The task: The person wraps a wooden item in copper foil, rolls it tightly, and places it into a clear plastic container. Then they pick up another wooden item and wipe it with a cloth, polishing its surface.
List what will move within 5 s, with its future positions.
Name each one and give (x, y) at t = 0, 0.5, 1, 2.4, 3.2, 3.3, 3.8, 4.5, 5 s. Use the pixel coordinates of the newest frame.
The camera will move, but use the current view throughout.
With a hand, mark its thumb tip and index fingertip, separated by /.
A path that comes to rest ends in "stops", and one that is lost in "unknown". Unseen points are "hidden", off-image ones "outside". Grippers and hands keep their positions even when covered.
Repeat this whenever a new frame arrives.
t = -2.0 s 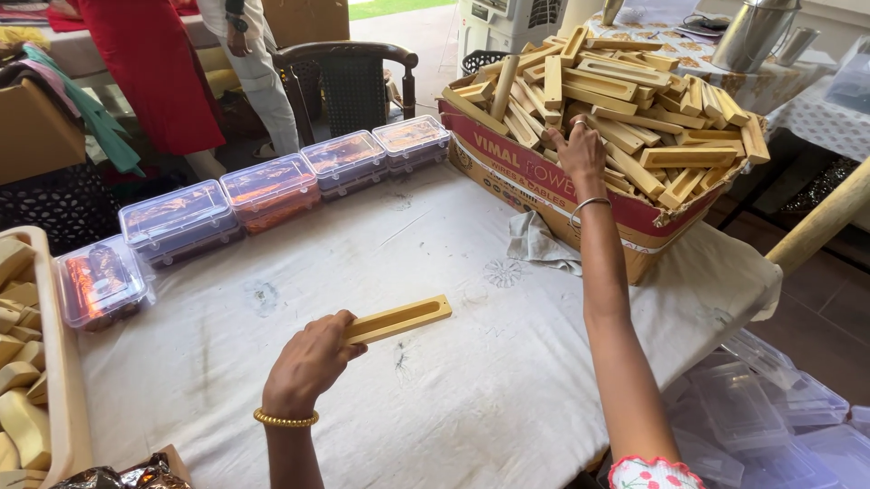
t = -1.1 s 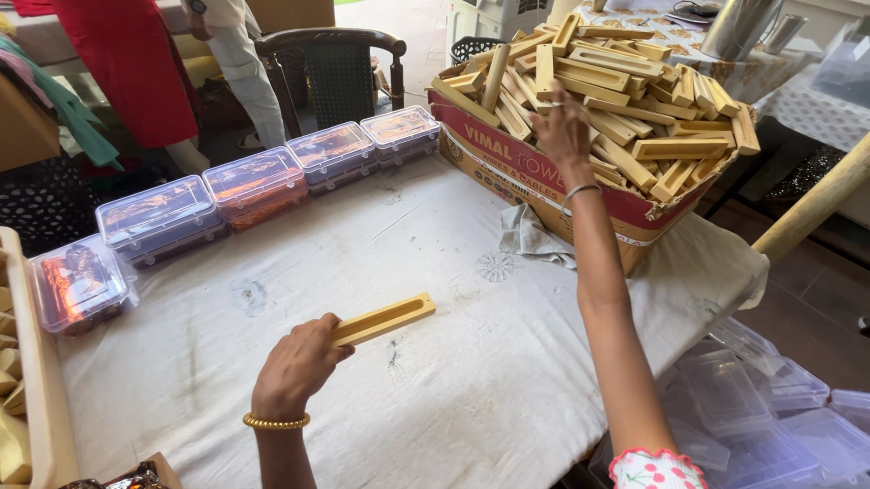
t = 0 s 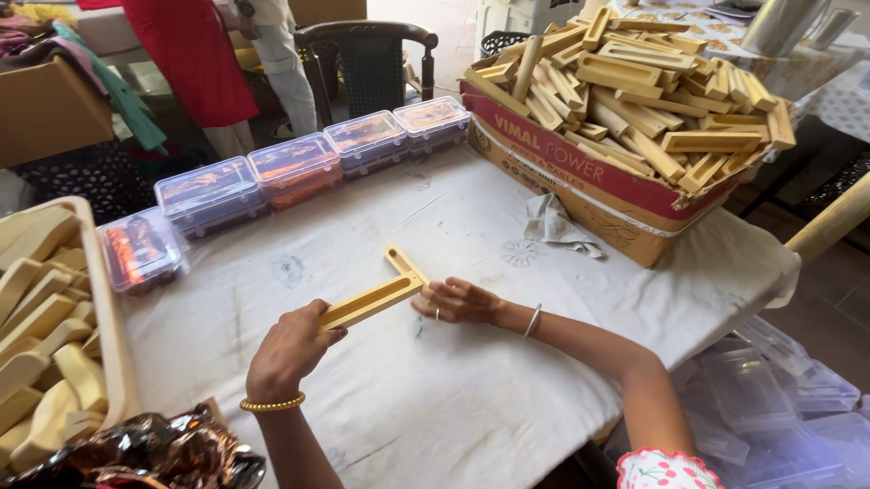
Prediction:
grooved wooden holder: (366, 303) (353, 301) (359, 301) (354, 279) (351, 293) (356, 285) (355, 294) (367, 287) (356, 299)
grooved wooden holder: (408, 270) (405, 250) (407, 250) (397, 249) stops
grey-white wiping cloth: (557, 227) (557, 227) (557, 227) (329, 309) (367, 276) (357, 287) (367, 277) (358, 302) (358, 306)
left hand: (344, 331)/(328, 321) (328, 333)/(313, 319) (338, 328)/(322, 319) (340, 310)/(333, 293) (351, 314)/(335, 295) (348, 313)/(335, 297) (349, 314)/(335, 298) (358, 321)/(344, 302) (345, 322)/(340, 299)
right hand: (432, 292)/(418, 294) (426, 279)/(427, 269) (431, 277)/(431, 270) (351, 310)/(341, 297) (367, 291)/(379, 271) (360, 305)/(368, 286) (382, 284)/(374, 272) (350, 321)/(363, 297) (359, 320)/(357, 299)

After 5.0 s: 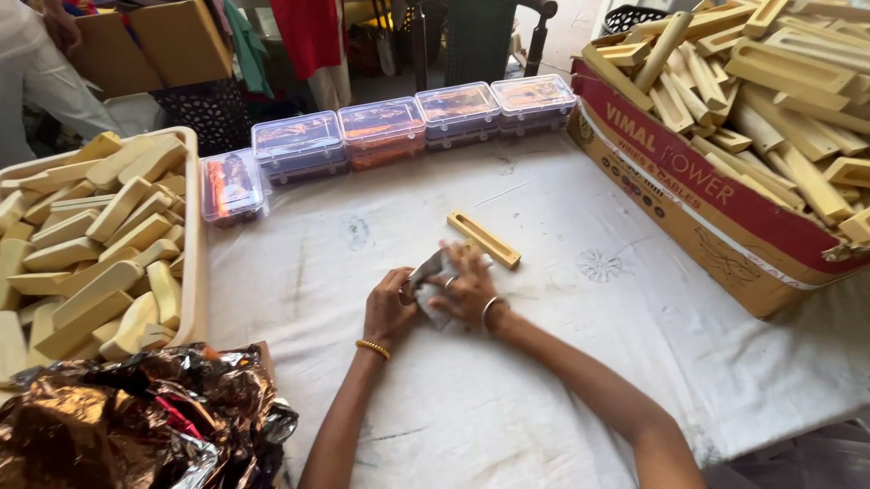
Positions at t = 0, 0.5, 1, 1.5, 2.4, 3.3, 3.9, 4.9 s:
grooved wooden holder: (432, 276) (431, 267) (438, 263) (437, 267) (439, 268) (439, 266) (452, 268) (449, 267)
grey-white wiping cloth: (434, 284) (427, 280) (434, 278) (434, 278) (471, 239) (462, 247) (405, 281) (422, 279)
left hand: (418, 296)/(417, 273) (420, 296)/(416, 272) (423, 294)/(415, 272) (426, 294)/(416, 274) (428, 286)/(418, 264) (427, 286)/(407, 249) stops
right hand: (431, 298)/(432, 276) (426, 307)/(427, 277) (427, 311)/(428, 279) (429, 306)/(435, 272) (476, 247)/(475, 232) (469, 261)/(458, 248) (422, 291)/(409, 267) (433, 281)/(419, 265)

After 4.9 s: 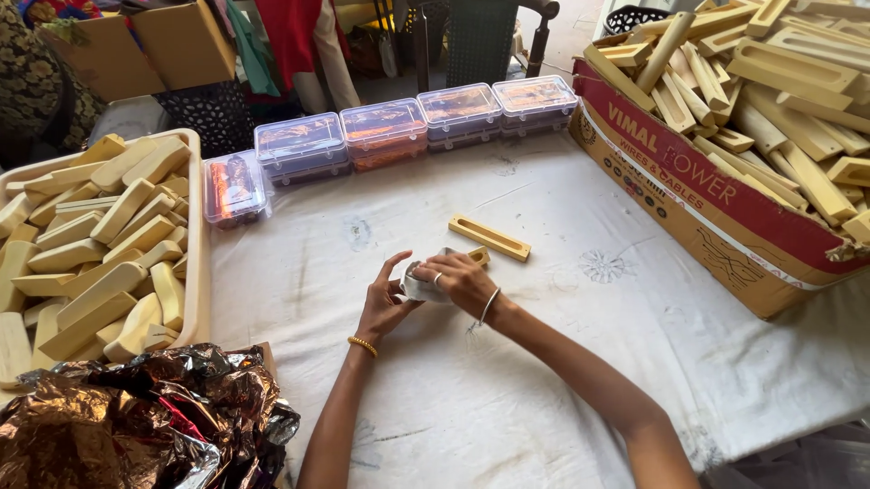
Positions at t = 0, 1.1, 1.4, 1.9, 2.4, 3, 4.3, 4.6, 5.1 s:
grooved wooden holder: (450, 269) (446, 269) (454, 269) (444, 270) (446, 272) (447, 275) (424, 274) (427, 269) (433, 281)
grey-white wiping cloth: (423, 281) (471, 264) (411, 286) (457, 257) (477, 261) (457, 258) (427, 270) (454, 257) (453, 259)
left hand: (426, 300)/(410, 251) (423, 292)/(405, 253) (423, 294)/(407, 253) (422, 290)/(415, 274) (429, 286)/(425, 281) (422, 289)/(420, 274) (415, 283)/(411, 254) (422, 275)/(417, 259) (448, 291)/(434, 281)
right hand: (434, 283)/(420, 267) (469, 264)/(464, 251) (425, 297)/(412, 261) (475, 268)/(464, 243) (480, 263)/(463, 244) (466, 284)/(459, 244) (427, 286)/(420, 256) (458, 252)/(460, 242) (461, 250)/(465, 238)

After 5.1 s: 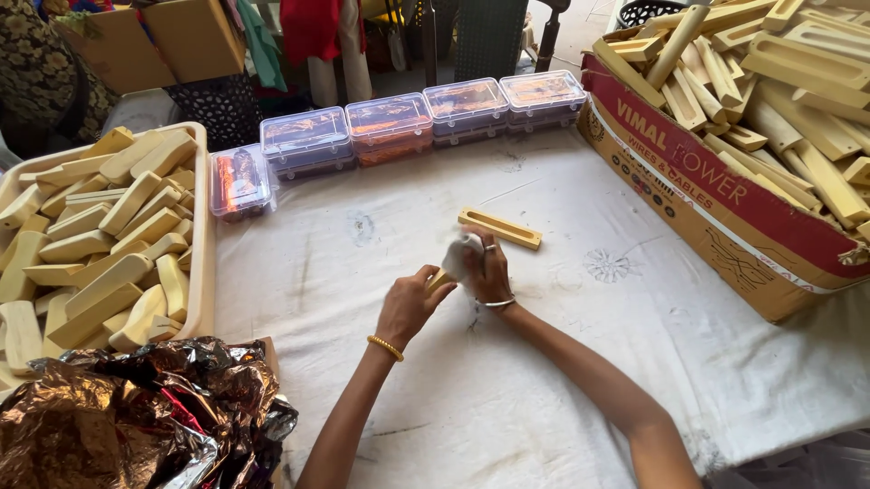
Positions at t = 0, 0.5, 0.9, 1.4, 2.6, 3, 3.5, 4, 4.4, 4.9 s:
grooved wooden holder: (440, 278) (445, 271) (439, 274) (414, 221) (453, 248) (456, 251) (444, 254) (431, 266) (417, 273) (418, 277)
grey-white wiping cloth: (461, 257) (469, 245) (464, 247) (485, 237) (485, 206) (470, 222) (466, 215) (467, 242) (454, 252) (454, 260)
left hand: (455, 289)/(442, 278) (448, 286)/(435, 270) (444, 281)/(434, 272) (411, 242)/(407, 236) (432, 259)/(442, 265) (445, 275)/(438, 252) (429, 255)/(437, 260) (423, 281)/(406, 251) (417, 289)/(397, 270) (419, 294)/(400, 275)
right hand: (469, 248)/(474, 235) (483, 235)/(482, 238) (476, 238)/(474, 236) (496, 241)/(501, 199) (513, 202)/(490, 200) (488, 220)/(465, 213) (478, 229)/(466, 223) (475, 238)/(470, 219) (453, 270)/(454, 248) (460, 269)/(453, 256)

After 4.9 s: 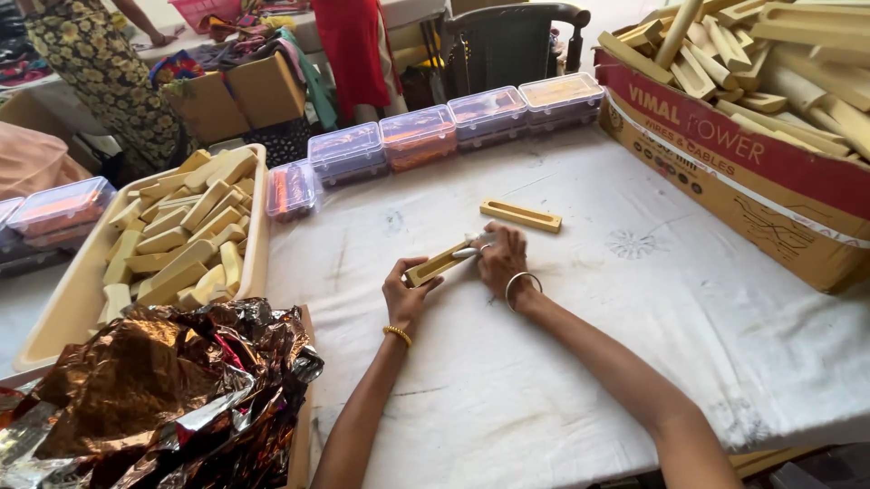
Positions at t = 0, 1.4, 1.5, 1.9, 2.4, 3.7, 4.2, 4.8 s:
grooved wooden holder: (442, 262) (448, 269) (453, 268) (447, 270) (459, 269) (458, 266) (442, 255) (430, 263)
grey-white wiping cloth: (474, 246) (453, 251) (438, 270) (466, 253) (441, 262) (444, 259) (470, 259) (464, 292)
left hand: (442, 277)/(425, 260) (449, 286)/(427, 253) (444, 284)/(412, 248) (442, 284)/(403, 248) (449, 286)/(413, 248) (447, 282)/(408, 254) (454, 287)/(428, 261) (456, 291)/(440, 266)
right hand: (481, 255)/(473, 242) (469, 253)/(459, 234) (452, 273)/(438, 252) (472, 259)/(464, 247) (459, 271)/(443, 260) (444, 280)/(439, 254) (457, 266)/(459, 252) (450, 268)/(450, 256)

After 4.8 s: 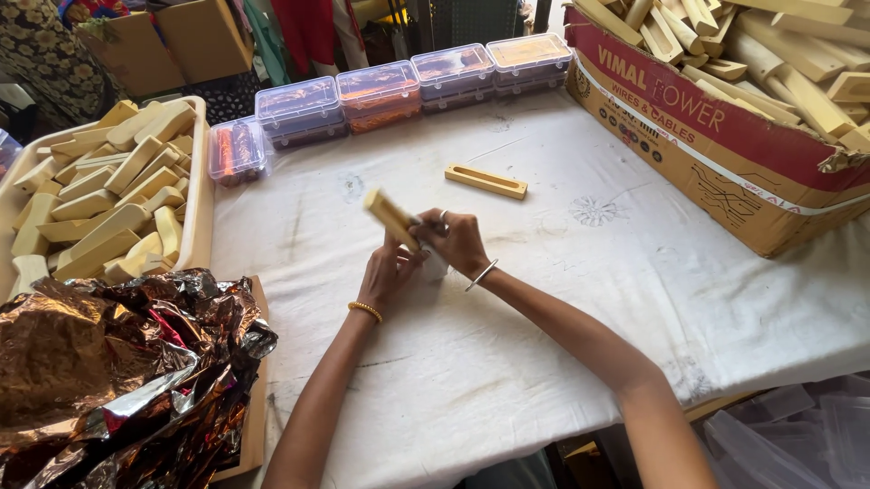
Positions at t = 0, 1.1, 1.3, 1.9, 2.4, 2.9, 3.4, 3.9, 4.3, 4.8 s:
grooved wooden holder: (394, 223) (415, 238) (428, 243) (428, 244) (435, 236) (442, 232) (421, 229) (420, 231) (432, 227) (428, 231)
grey-white wiping cloth: (430, 253) (429, 213) (435, 201) (435, 189) (469, 198) (411, 232) (425, 219) (450, 212) (403, 236) (464, 215)
left hand: (422, 252)/(405, 226) (425, 257)/(408, 220) (426, 260)/(425, 232) (430, 256)/(430, 234) (427, 250)/(413, 246) (410, 243)/(403, 226) (414, 241)/(382, 214) (418, 246)/(387, 218) (415, 245)/(391, 219) (417, 250)/(405, 224)
right hand: (415, 227)/(415, 216) (420, 244)/(398, 230) (423, 241)/(414, 221) (421, 227)/(426, 214) (448, 201)/(457, 202) (425, 247)/(414, 221) (423, 230)/(416, 211) (446, 215)/(437, 203) (413, 246)/(397, 231) (457, 210)/(453, 199)

